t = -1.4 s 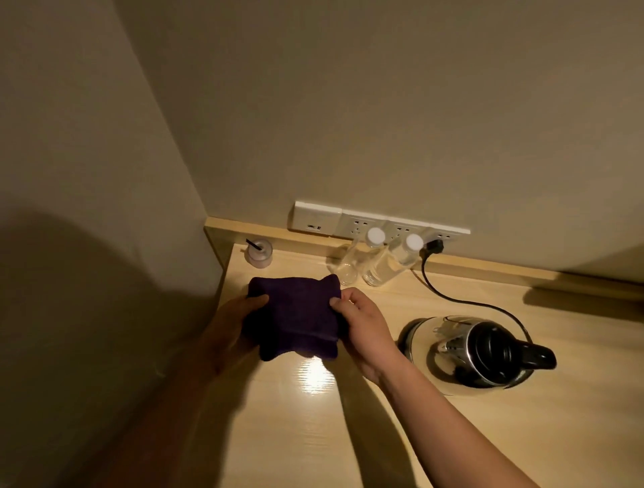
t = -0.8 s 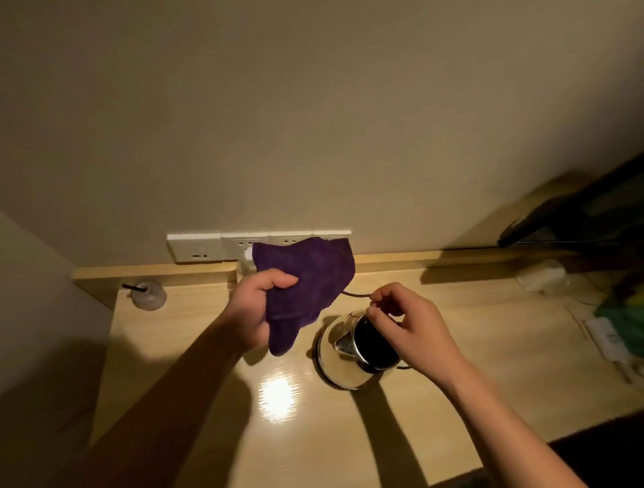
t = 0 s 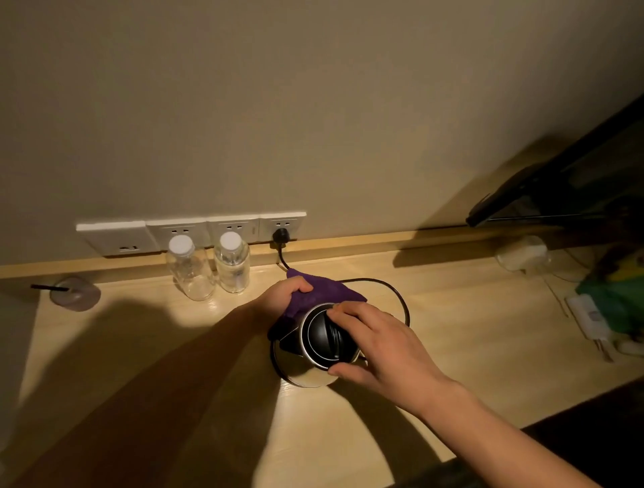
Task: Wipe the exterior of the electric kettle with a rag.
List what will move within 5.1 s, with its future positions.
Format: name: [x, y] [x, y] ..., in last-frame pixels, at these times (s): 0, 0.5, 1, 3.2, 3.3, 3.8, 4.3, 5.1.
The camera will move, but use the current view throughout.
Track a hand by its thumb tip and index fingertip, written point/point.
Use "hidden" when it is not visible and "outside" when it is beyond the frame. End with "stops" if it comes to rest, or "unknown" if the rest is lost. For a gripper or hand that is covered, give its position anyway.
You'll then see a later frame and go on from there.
purple rag: [314, 292] [279, 295] [269, 315] [280, 368] [277, 374] [216, 413] [121, 448] [96, 374]
left hand: [308, 290]/[320, 303] [277, 297]/[296, 292] [272, 316]/[289, 316] [296, 361]/[314, 350] [298, 362]/[317, 351] [178, 418]/[203, 385] [70, 450]/[121, 411] [60, 363]/[63, 346]
right hand: [330, 369]/[331, 312] [311, 352]/[330, 298] [324, 360]/[319, 304] [321, 345]/[318, 307] [321, 344]/[318, 307] [263, 344]/[263, 294] [157, 380]/[153, 389] [126, 364]/[112, 335]

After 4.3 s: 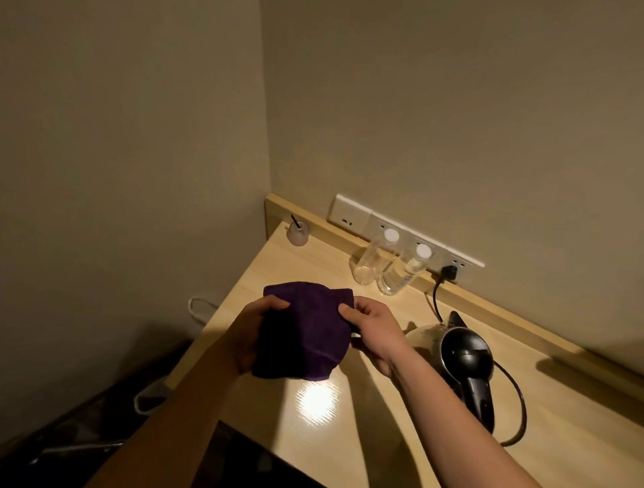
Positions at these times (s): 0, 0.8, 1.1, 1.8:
purple rag: [305, 330] [286, 286] [285, 284] [291, 286]
left hand: [292, 308]/[315, 310] [275, 266]/[276, 259] [268, 273]/[260, 252] [286, 286]/[290, 258]
right hand: [340, 307]/[333, 311] [306, 291]/[308, 268] [303, 294]/[313, 259] [284, 297]/[315, 266]

